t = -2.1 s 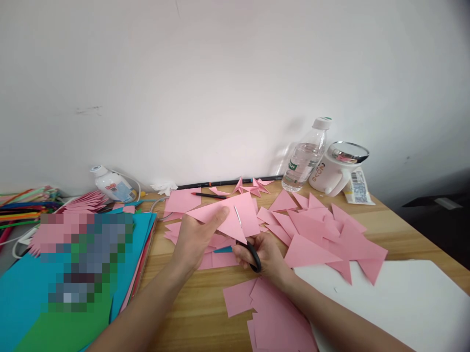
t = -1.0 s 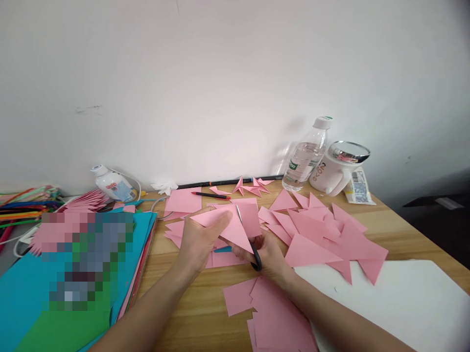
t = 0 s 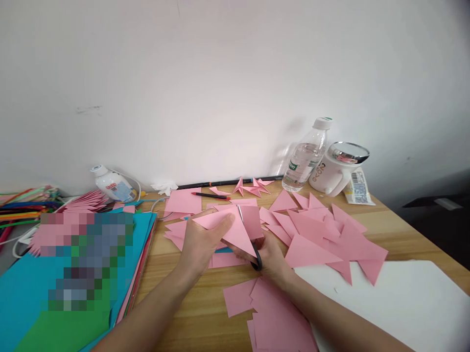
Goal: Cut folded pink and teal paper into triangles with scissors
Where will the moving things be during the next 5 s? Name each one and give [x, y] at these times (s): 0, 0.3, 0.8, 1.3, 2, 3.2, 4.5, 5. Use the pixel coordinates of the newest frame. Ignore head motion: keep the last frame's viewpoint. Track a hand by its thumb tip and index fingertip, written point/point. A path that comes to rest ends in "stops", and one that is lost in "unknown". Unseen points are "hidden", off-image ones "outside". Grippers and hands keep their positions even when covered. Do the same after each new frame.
black-handled scissors: [253, 245] [252, 245] [246, 242] [245, 251] [275, 221] [272, 222] [240, 247] [239, 248]
folded pink paper triangle: [229, 223] [230, 223] [215, 211] [239, 211] [311, 244] stops
large folded pink paper: hidden hidden hidden hidden [210, 225] hidden [218, 186] [218, 195]
small pink paper offcut: [252, 221] [252, 221] [248, 211] hidden hidden hidden hidden hidden
left hand: [235, 217]/[231, 222] [235, 217]/[230, 225] [221, 204]/[219, 215] [256, 218]/[246, 228] [219, 238]/[222, 206] unknown
right hand: [232, 251]/[233, 237] [230, 253]/[237, 248] [230, 249]/[240, 238] [232, 243]/[227, 246] [266, 213]/[264, 212] [265, 218]/[263, 207] [229, 263]/[225, 239] [230, 264]/[221, 240]

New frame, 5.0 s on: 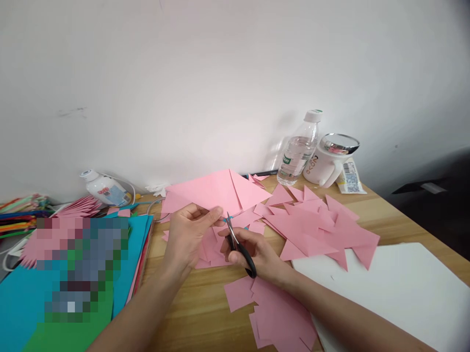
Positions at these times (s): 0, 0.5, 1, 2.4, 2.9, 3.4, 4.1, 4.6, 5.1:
left hand: [223, 208]/[217, 213] [226, 210]/[223, 218] [226, 209]/[223, 217] [225, 209]/[225, 216] [224, 209]/[225, 216] [225, 210]/[225, 217] [221, 207]/[219, 212] [223, 210]/[226, 222] [224, 210]/[225, 221]
right hand: [228, 261]/[219, 239] [229, 258]/[221, 242] [229, 259]/[225, 249] [228, 257]/[223, 242] [228, 257]/[222, 242] [228, 256]/[222, 242] [227, 259]/[222, 242] [227, 261]/[225, 239] [227, 259]/[227, 243]

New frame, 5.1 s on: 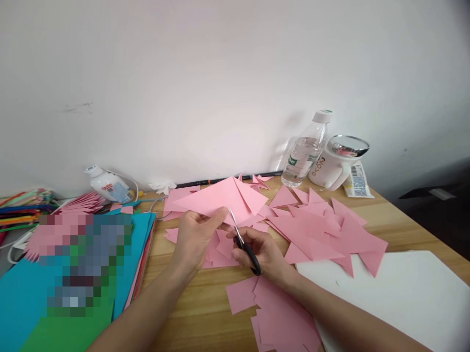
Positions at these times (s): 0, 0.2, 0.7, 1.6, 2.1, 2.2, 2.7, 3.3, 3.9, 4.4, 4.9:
large folded pink paper: [222, 198] [222, 198] [222, 198] [228, 203] [228, 202] [227, 203] [226, 203] [230, 208] [229, 208] stops
left hand: [228, 210]/[229, 221] [228, 210]/[229, 221] [228, 208]/[228, 218] [236, 213]/[236, 217] [230, 211]/[231, 211] [229, 211]/[231, 212] [230, 210]/[229, 212] [236, 216]/[235, 210] [234, 216]/[234, 214] [235, 218]/[235, 215] [228, 211]/[228, 205]
right hand: [231, 260]/[230, 244] [230, 259]/[231, 244] [230, 254]/[229, 245] [231, 259]/[249, 248] [232, 260]/[249, 247] [232, 259]/[249, 246] [231, 257]/[249, 247] [233, 256]/[244, 248] [232, 255]/[249, 249] stops

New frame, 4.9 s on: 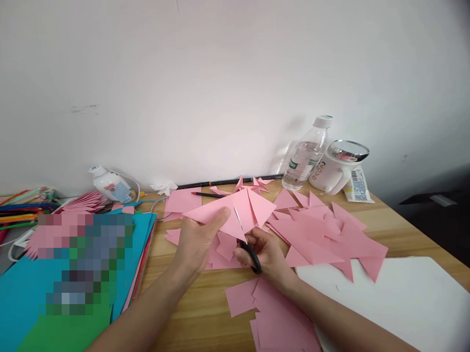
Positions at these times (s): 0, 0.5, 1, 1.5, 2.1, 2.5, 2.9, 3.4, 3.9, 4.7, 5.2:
large folded pink paper: [228, 212] [227, 212] [227, 216] [227, 216] [227, 217] [227, 218] [226, 218] [227, 218] [227, 221] [227, 221] [216, 217]
left hand: [229, 212]/[229, 206] [230, 214]/[230, 207] [232, 215]/[233, 214] [232, 217]/[234, 211] [233, 214]/[235, 221] [232, 214]/[234, 222] [231, 214]/[233, 219] [232, 215]/[236, 217] [233, 214]/[234, 204] [231, 214]/[234, 205] [221, 207]/[217, 220]
right hand: [232, 257]/[250, 250] [233, 264]/[242, 241] [234, 256]/[231, 241] [233, 253]/[231, 236] [233, 251]/[232, 241] [233, 253]/[243, 255] [234, 251]/[236, 246] [233, 254]/[240, 249] [234, 252]/[242, 247] [234, 252]/[235, 243] [236, 249]/[239, 233]

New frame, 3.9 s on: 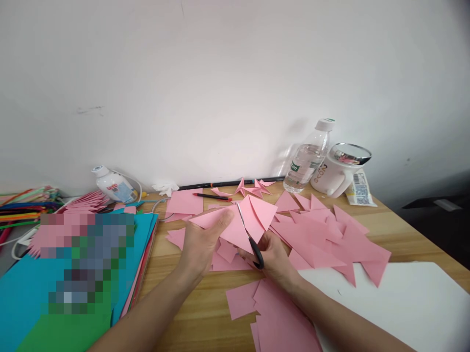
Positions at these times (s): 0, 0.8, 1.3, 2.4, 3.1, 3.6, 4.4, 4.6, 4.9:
black-handled scissors: [250, 240] [249, 239] [247, 237] [248, 267] [260, 226] [263, 223] [245, 245] [238, 251] [238, 254]
large folded pink paper: [229, 223] [228, 223] [218, 218] [316, 247] stops
four-sided pink paper piece: hidden hidden [260, 220] [266, 215] [222, 205] [235, 212] [198, 194] [198, 194] [210, 201]
left hand: [235, 215]/[236, 206] [233, 215]/[236, 206] [223, 208]/[218, 222] [277, 227]/[283, 223] unknown
right hand: [235, 254]/[244, 249] [236, 254]/[236, 245] [237, 251]/[241, 235] [231, 262]/[231, 264] [253, 231]/[250, 222] [249, 229]/[255, 218] [235, 258]/[231, 238] [231, 276]/[222, 248] [233, 271]/[226, 255]

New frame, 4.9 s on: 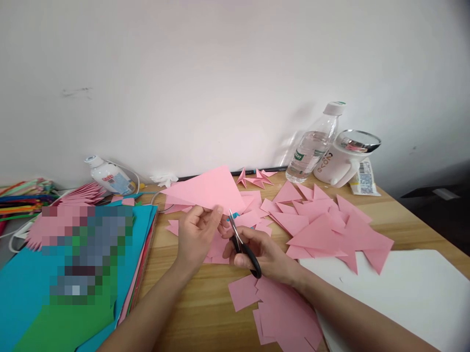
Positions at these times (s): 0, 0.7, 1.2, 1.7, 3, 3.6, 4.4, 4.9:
four-sided pink paper piece: [210, 192] [217, 195] [217, 195] [216, 195] [220, 198] [219, 198] [219, 198] [223, 203]
left hand: [223, 209]/[222, 218] [229, 213]/[228, 224] [229, 214]/[229, 225] [229, 213]/[229, 225] [232, 216]/[232, 229] [231, 216]/[230, 231] [229, 214]/[228, 230] [225, 212]/[226, 234]
right hand: [235, 261]/[227, 245] [236, 259]/[233, 251] [235, 259]/[234, 252] [233, 258]/[235, 250] [233, 261]/[233, 245] [234, 259]/[234, 246] [233, 255]/[233, 247] [233, 259]/[233, 242]

